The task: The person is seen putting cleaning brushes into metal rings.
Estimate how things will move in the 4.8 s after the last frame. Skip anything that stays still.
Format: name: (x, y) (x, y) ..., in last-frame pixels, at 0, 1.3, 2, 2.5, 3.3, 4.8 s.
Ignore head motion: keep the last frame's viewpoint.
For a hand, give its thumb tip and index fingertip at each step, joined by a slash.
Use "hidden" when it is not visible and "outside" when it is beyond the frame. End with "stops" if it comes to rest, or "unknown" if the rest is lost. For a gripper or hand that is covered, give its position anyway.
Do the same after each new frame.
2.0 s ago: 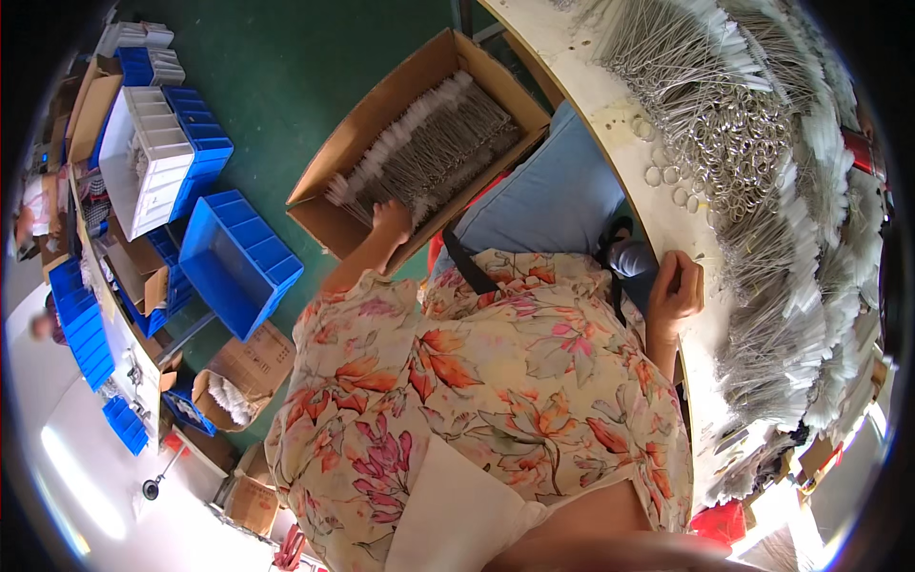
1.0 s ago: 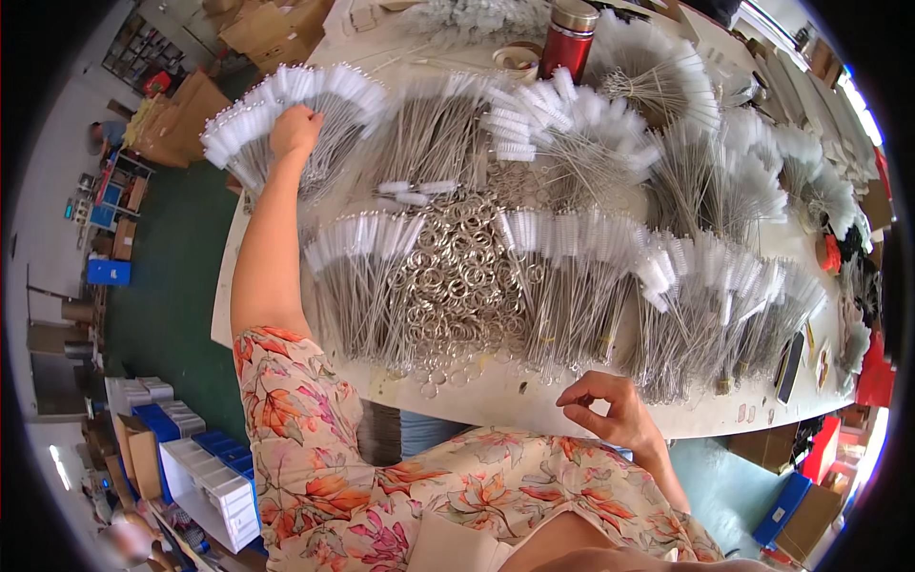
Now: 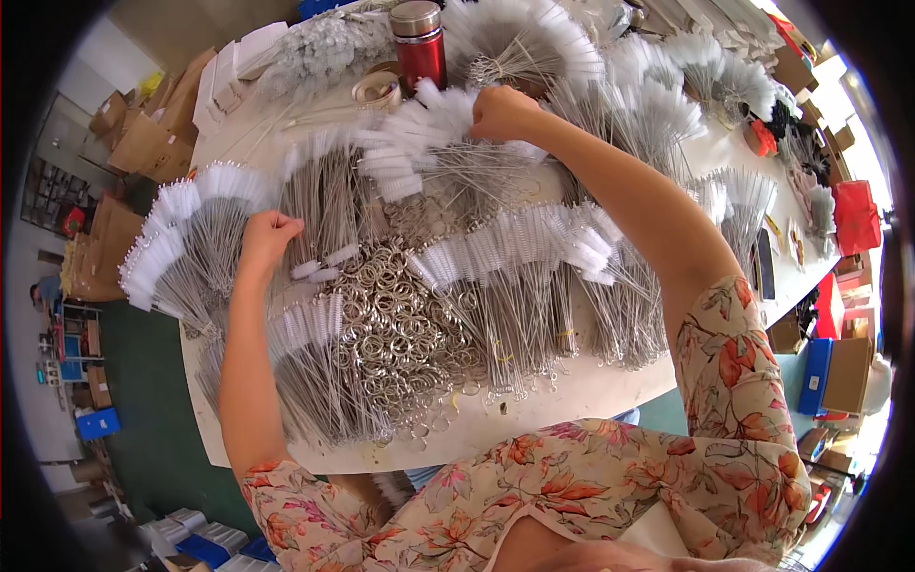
bunch of white wire brushes: hidden (661, 80) (568, 45) (529, 249) (536, 447) (507, 430)
left hand: (297, 221)/(292, 232) (251, 427)/(264, 414) (303, 416)/(319, 402) (352, 420)/(366, 404) (477, 439)/(453, 438) (491, 412)/(490, 402)
right hand: (477, 134)/(481, 125) (653, 91)/(662, 89) (569, 51)/(567, 49) (508, 314)/(484, 330) (518, 376)/(500, 388) (520, 440)/(514, 434)

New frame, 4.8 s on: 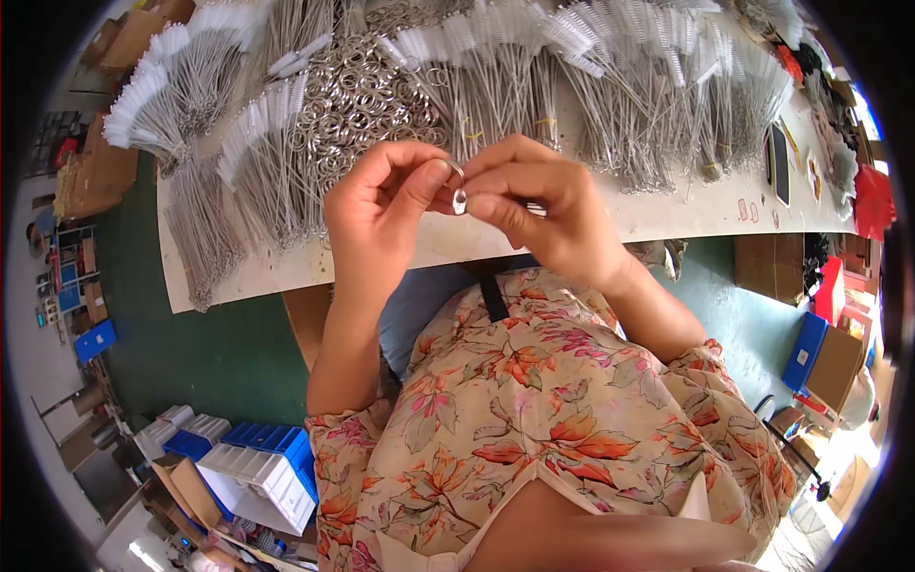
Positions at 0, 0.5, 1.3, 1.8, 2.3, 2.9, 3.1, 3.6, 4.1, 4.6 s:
bunch of white wire brushes: (463, 203) (454, 208) (431, 229) (592, 220) (585, 211) (542, 216) stops
metal split ring: (452, 172) (407, 225) (407, 218) (471, 228) (466, 232) stops
bunch of thin wire brushes: hidden hidden hidden hidden (187, 236) (276, 154) (277, 148) (209, 83) (395, 197) (331, 192)
left hand: (440, 165)/(443, 159) (406, 237)/(387, 187) (398, 228)/(394, 180) (209, 192)/(209, 186) (189, 233)/(191, 239) (283, 154)/(278, 154) (291, 154)/(284, 159) (227, 111)/(229, 103) (391, 223)/(419, 220) (352, 212)/(389, 211)
right hand: (477, 208)/(470, 201) (450, 243)/(439, 232) (435, 232)/(434, 238) (490, 230)/(487, 223) (490, 233)/(479, 222) (466, 139)/(462, 132) (434, 70)/(437, 67) (441, 61)/(453, 57) (650, 34)/(630, 14) (681, 101)/(683, 103)

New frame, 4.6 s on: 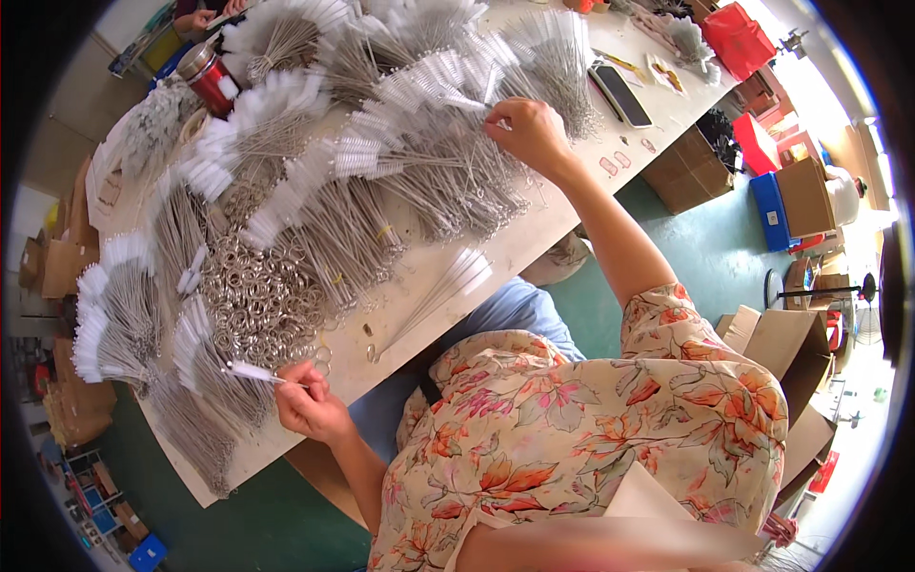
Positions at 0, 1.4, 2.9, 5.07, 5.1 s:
bunch of white wire brushes: (440, 293) (440, 293) (440, 293) (395, 359) (395, 359)
metal split ring: (372, 353) (372, 353) (353, 360) (316, 372) (317, 372)
bunch of thin wire brushes: (260, 375) (290, 405) (373, 372) (351, 401) (351, 402)
left hand: (281, 383)/(308, 368) (284, 304)/(270, 303) (358, 364)/(352, 360) (316, 383)/(285, 356) (315, 381)/(283, 355)
right hand: (489, 125)/(494, 123) (316, 266)/(295, 248) (392, 367)/(388, 363) (327, 376)/(329, 365) (326, 376)/(329, 366)

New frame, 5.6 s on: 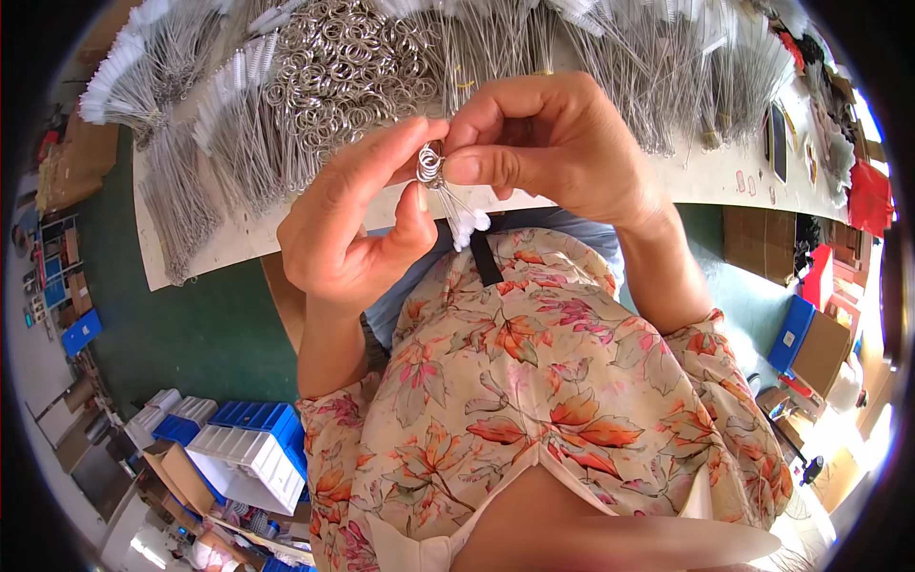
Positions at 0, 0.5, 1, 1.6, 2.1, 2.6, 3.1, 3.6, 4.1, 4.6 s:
bunch of white wire brushes: (457, 209) (467, 208) (459, 211) (427, 218) (401, 249) (273, 412) (361, 343) hidden hidden hidden
metal split ring: (427, 163) (411, 157) (430, 156) (407, 163) (369, 214) (257, 350) hidden hidden hidden hidden
bunch of thin wire brushes: (456, 217) (478, 216) (467, 225) (472, 217) (401, 256) (279, 394) (362, 342) hidden hidden hidden
left hand: (416, 169)/(406, 116) (409, 177)/(372, 113) (417, 165)/(396, 111) (393, 150)/(406, 141) (341, 212)/(367, 184) (236, 354)/(247, 335) (395, 302)/(397, 302) (363, 310)/(364, 305) (147, 44)/(147, 39) (159, 36)/(156, 39)
right hand: (451, 160)/(451, 155) (444, 177)/(443, 174) (457, 174)/(458, 164) (455, 166)/(451, 168) (410, 235)/(405, 220) (385, 231)/(386, 223) (415, 224)/(412, 221) (409, 242)/(404, 241) (512, 140)/(508, 132) outside

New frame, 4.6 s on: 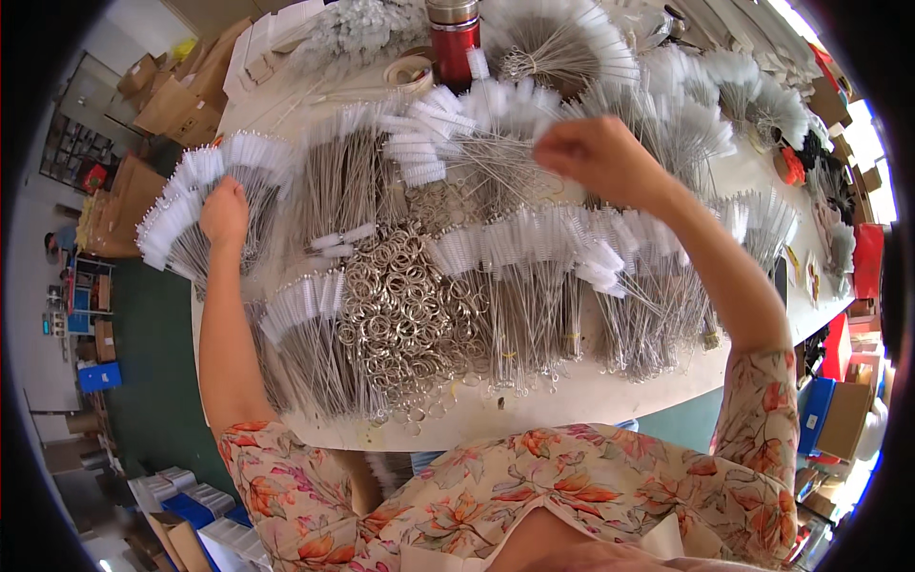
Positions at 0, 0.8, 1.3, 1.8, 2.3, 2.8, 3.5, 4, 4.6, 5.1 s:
bunch of white wire brushes: hidden (578, 32) (677, 89) (692, 86) (618, 91) (624, 65) (488, 402) (649, 329) (657, 343) (554, 385)
metal split ring: hidden hidden hidden hidden hidden hidden hidden (441, 374) (451, 367) (452, 393)
left hand: (237, 187)/(234, 188) (353, 181)/(350, 189) (234, 220)/(243, 197) (219, 315)/(241, 292) (257, 349)/(276, 345) (283, 382)/(304, 385) (500, 368)/(494, 366) (511, 406)/(508, 390) (448, 374)/(449, 368) (442, 397)/(447, 388)
right hand: (549, 158)/(544, 154) (604, 16)/(587, 16) (698, 99)/(686, 94) (702, 87)/(708, 95) (625, 124)/(633, 121) (652, 47)/(638, 55) (506, 327)/(484, 328) (564, 379)/(563, 376) (562, 363)/(566, 360) (465, 428)/(459, 420)

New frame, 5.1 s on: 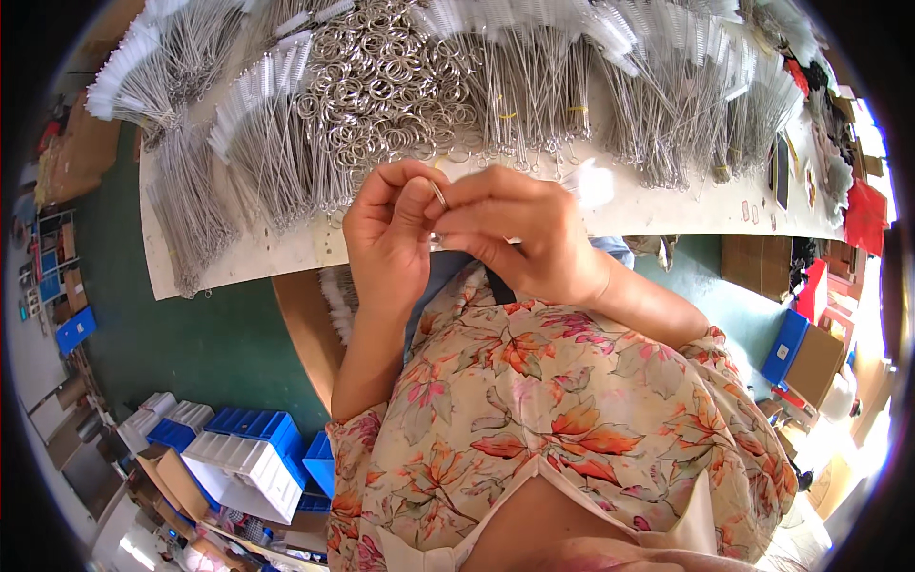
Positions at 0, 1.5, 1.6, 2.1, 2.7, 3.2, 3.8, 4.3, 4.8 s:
bunch of white wire brushes: (583, 189) (562, 186) (533, 194) stops
metal split ring: (435, 196) (440, 216) stops
few thin wire brushes: hidden hidden (267, 135) (192, 108) (208, 153) (181, 142) (190, 151) (335, 217) (238, 168)
few long wire brushes: hidden hidden hidden hidden (477, 11) outside outside (691, 89) (794, 85)
left hand: (420, 189)/(428, 176) (273, 136)/(260, 137) (278, 135)/(265, 142) (197, 147)/(202, 148) (205, 198)/(198, 202) (205, 187)/(197, 174) (224, 206)/(221, 173) (371, 217)/(406, 205) (293, 204)/(321, 179)
right hand: (460, 237)/(450, 221) (481, 213)/(471, 206) (486, 145)/(480, 135) (466, 53)/(477, 42) (488, 42)/(503, 36) outside/(504, 11) outside/(643, 2) (700, 104)/(709, 115) (805, 100)/(791, 92)

